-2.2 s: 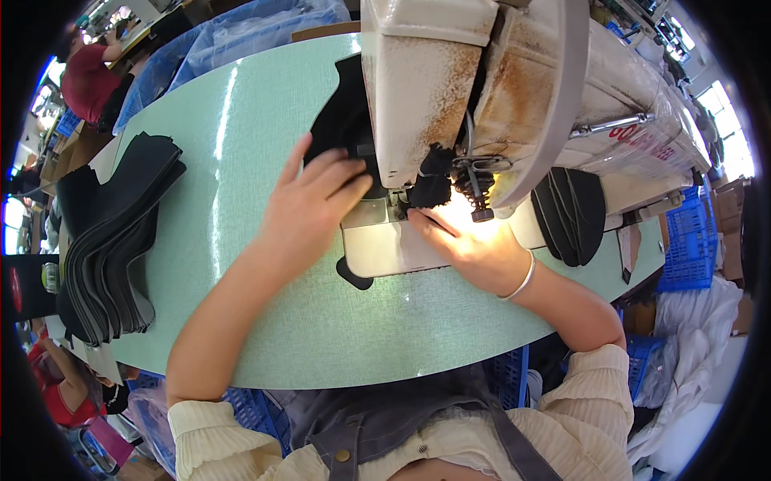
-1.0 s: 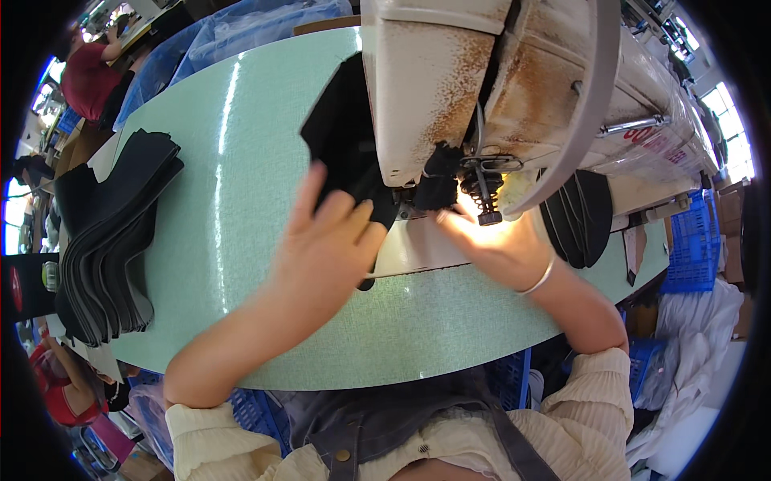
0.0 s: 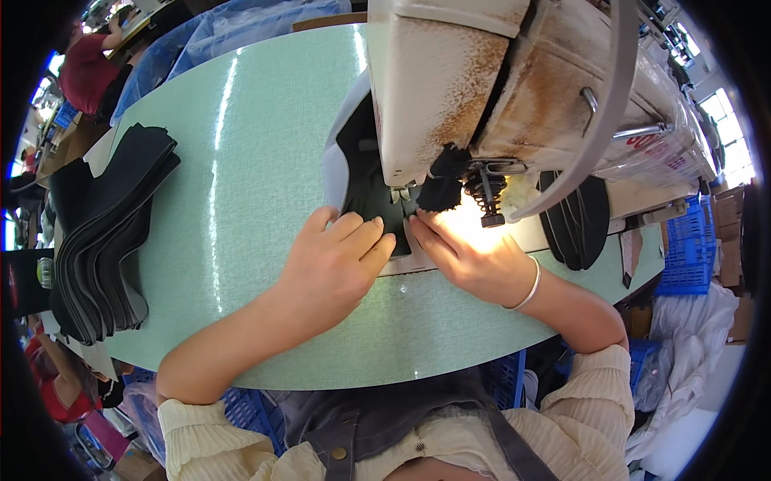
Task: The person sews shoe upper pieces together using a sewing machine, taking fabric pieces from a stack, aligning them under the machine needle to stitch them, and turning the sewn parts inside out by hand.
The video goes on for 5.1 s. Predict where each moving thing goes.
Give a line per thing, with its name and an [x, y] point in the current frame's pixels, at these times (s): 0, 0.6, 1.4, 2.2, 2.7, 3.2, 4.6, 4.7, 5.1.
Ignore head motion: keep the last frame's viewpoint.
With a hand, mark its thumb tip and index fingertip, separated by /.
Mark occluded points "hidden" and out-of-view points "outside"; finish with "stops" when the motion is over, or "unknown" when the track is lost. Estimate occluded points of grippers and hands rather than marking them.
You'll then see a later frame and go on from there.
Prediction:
black sewn shoe upper with grey lining: [360, 168] [361, 158] [356, 130] [356, 128] [355, 117] stops
large black fabric upper panel: [111, 178] [111, 178] [111, 178] [111, 178] [66, 213] [97, 186] [298, 340] [314, 337] [329, 341]
black oval fabric sole piece: [589, 221] [589, 221] [589, 221] [589, 221] [589, 221] [575, 211] [511, 213] [515, 213] [521, 226]
left hand: [364, 263]/[386, 239] [366, 247]/[386, 225] [377, 232]/[380, 190] [375, 230]/[380, 188] [152, 184]/[136, 174] [111, 189]/[94, 211] [360, 298]/[376, 225] [374, 307]/[374, 229] [400, 312]/[396, 234]
right hand: [438, 246]/[417, 218] [440, 245]/[421, 226] [453, 207]/[427, 182] [445, 208]/[419, 189] [548, 178]/[560, 175] [577, 157]/[580, 152] [465, 216]/[458, 208] [465, 228]/[456, 218] [459, 238]/[430, 210]

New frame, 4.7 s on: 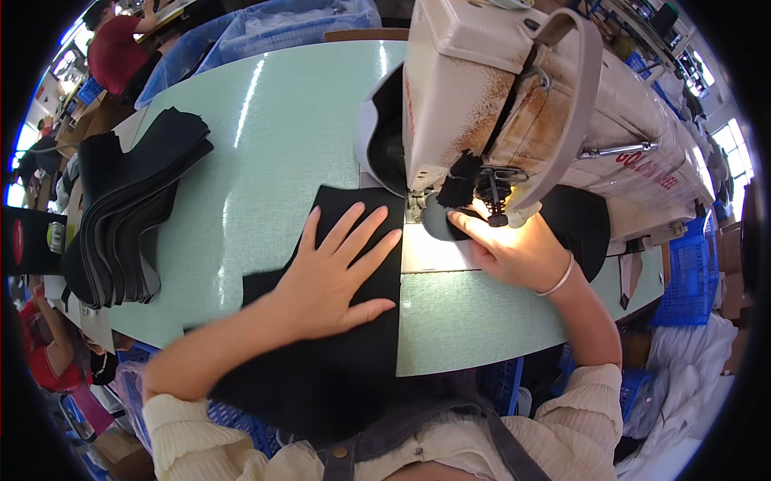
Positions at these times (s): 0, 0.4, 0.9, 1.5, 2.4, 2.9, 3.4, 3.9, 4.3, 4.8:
black sewn shoe upper with grey lining: [383, 132] [383, 132] [383, 132] [383, 132] [383, 132] [383, 132] [383, 132] [383, 132] [383, 132] [403, 60]
large black fabric upper panel: [325, 325] [340, 329] [346, 324] [346, 321] [346, 320] [344, 323] [353, 316] [345, 281] [345, 258] [312, 268]
black oval fabric sole piece: [518, 219] [524, 233] [530, 236] [534, 232] [537, 232] [541, 220] [499, 292] [450, 302] [446, 287] [458, 253]
left hand: [383, 307]/[390, 233] [406, 313]/[410, 239] [416, 313]/[417, 235] [413, 300]/[414, 222] [409, 301]/[413, 217] [392, 326]/[407, 222] [398, 319]/[404, 222] [392, 310]/[409, 227] [394, 288]/[412, 215] [403, 116]/[430, 110]
right hand: [473, 239]/[466, 228] [468, 248]/[443, 220] [461, 255]/[453, 241] [460, 236]/[426, 210] [463, 236]/[437, 213] [467, 241]/[450, 222] [454, 253]/[436, 228] [445, 264]/[433, 236] [449, 247]/[433, 220] [510, 192]/[516, 181]

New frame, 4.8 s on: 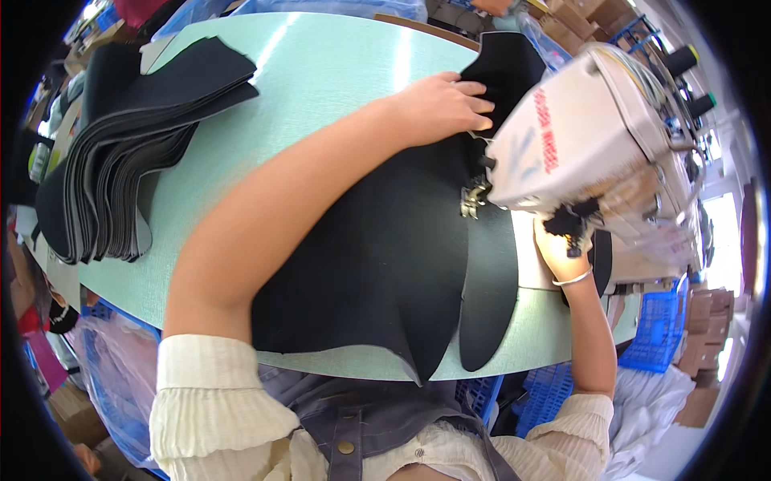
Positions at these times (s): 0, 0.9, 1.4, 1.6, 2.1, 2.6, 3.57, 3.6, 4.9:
black sewn shoe upper with grey lining: [504, 75] [478, 59] [476, 52] [457, 33] [388, 26] [320, 415] [296, 362] [301, 348] [552, 419]
left hand: [460, 121]/[485, 122] [472, 114]/[466, 116] [472, 108]/[467, 109] [473, 91]/[470, 90] [402, 3]/outside [271, 355]/[314, 278] [312, 352]/[351, 303] [312, 337]/[352, 292] [422, 431]/[436, 435]
right hand: [529, 217]/[536, 208] [539, 139]/[531, 147] [530, 158]/[535, 155] [536, 236]/[538, 207] [520, 231]/[521, 213] [452, 279]/[441, 225] [355, 449]/[345, 449] [347, 447]/[338, 445] [601, 403]/[591, 423]

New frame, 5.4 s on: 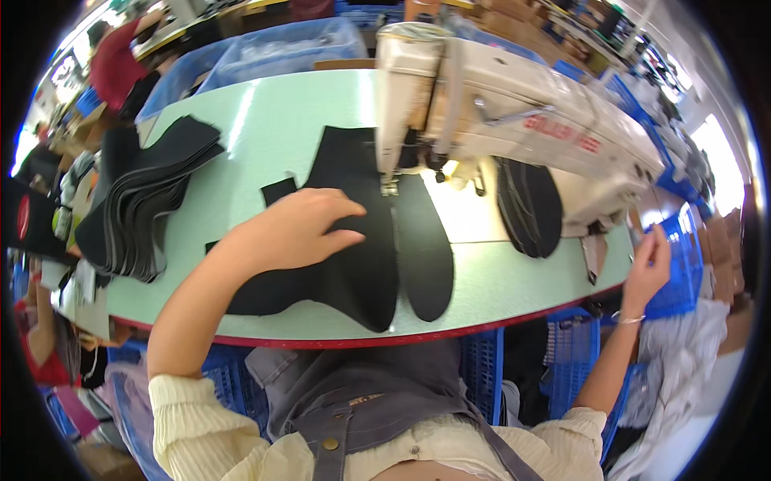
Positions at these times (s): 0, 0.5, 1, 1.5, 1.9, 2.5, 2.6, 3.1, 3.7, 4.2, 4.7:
large black fabric upper panel: [331, 240] [317, 219] [322, 202] [320, 197] [322, 185] [321, 176] [319, 178] [322, 157] [328, 138] [323, 150] [324, 152]
black oval fabric sole piece: [424, 247] [422, 260] [419, 258] [419, 245] [419, 234] [416, 222] [416, 223] [414, 220] [409, 214] [399, 195] [398, 200]
left hand: [356, 241]/[355, 215] [368, 296]/[383, 217] [366, 285]/[390, 221] [361, 296]/[388, 225] [358, 286]/[385, 218] [356, 291]/[368, 283] [358, 289]/[364, 284] [354, 258]/[368, 255] [363, 237]/[377, 225] [371, 228]/[382, 211] [375, 222]/[382, 213]
right hand: [648, 234]/[654, 222] [412, 237]/[410, 207] [408, 232]/[411, 211] [403, 240]/[403, 203] [409, 238]/[402, 204] [417, 230]/[406, 203] [417, 230]/[407, 204] [420, 231]/[407, 208] [421, 230]/[428, 217] [416, 218]/[404, 205] [426, 225]/[400, 211]

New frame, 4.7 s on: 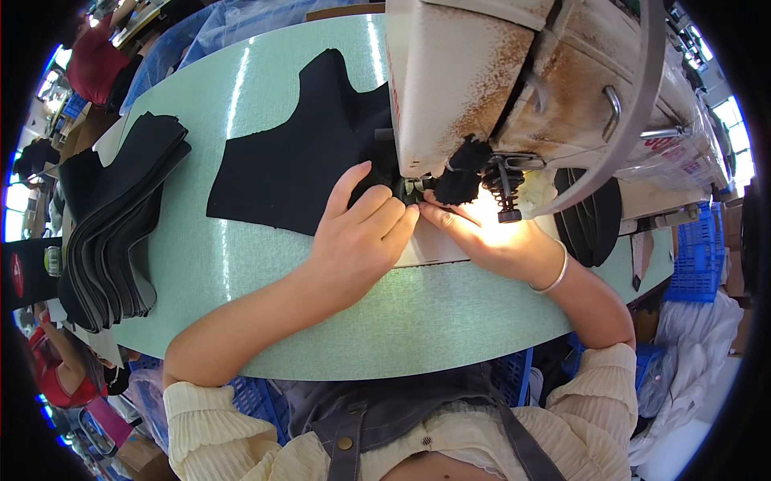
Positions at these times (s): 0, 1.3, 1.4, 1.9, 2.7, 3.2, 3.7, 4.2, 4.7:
large black fabric upper panel: [311, 150] [311, 177] [313, 178] [318, 166] [327, 176] [347, 180] [352, 177] [340, 171] [357, 170]
black oval fabric sole piece: [425, 192] [426, 199] [425, 200] [426, 193] [432, 196] [438, 199] [437, 196] [442, 206] [443, 211]
left hand: [397, 224]/[406, 213] [381, 244]/[387, 227] [386, 251]/[392, 237] [389, 244]/[401, 219] [340, 257]/[349, 249] [383, 250]/[379, 255] [395, 248]/[392, 245] [318, 278]/[343, 236] [363, 276]/[364, 271]
right hand: [461, 220]/[428, 205] [459, 231]/[431, 214] [456, 238]/[432, 221] [451, 239]/[433, 216] [487, 199]/[456, 201] [476, 229]/[446, 212] [449, 224]/[432, 210] [498, 240]/[480, 212] [483, 229]/[477, 226]

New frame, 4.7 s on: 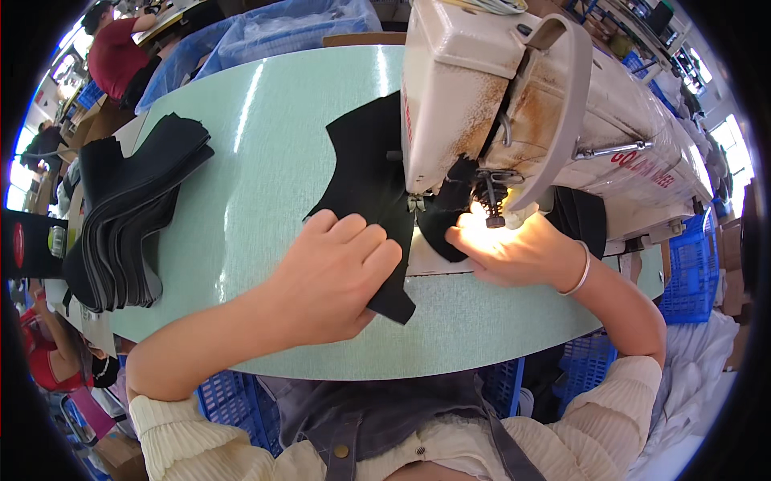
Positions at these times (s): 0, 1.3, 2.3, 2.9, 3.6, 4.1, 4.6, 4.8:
large black fabric upper panel: [367, 186] [378, 184] [370, 173] [365, 140] [374, 146] [372, 164] [375, 155] [376, 148]
black oval fabric sole piece: [441, 228] [434, 221] [437, 222] [430, 210] [433, 207] [428, 216] [436, 209] [433, 208]
left hand: [366, 283]/[368, 276] [390, 274]/[400, 263] [382, 273]/[404, 255] [387, 240]/[400, 229] [390, 241]/[406, 232] [386, 240]/[402, 231] [385, 226]/[399, 215] [382, 226]/[398, 212]
right hand: [476, 247]/[471, 243] [448, 258]/[440, 231] [440, 272]/[429, 239] [453, 261]/[434, 229] [479, 242]/[467, 223] [469, 254]/[445, 232] [442, 259]/[415, 227] [438, 254]/[416, 229]

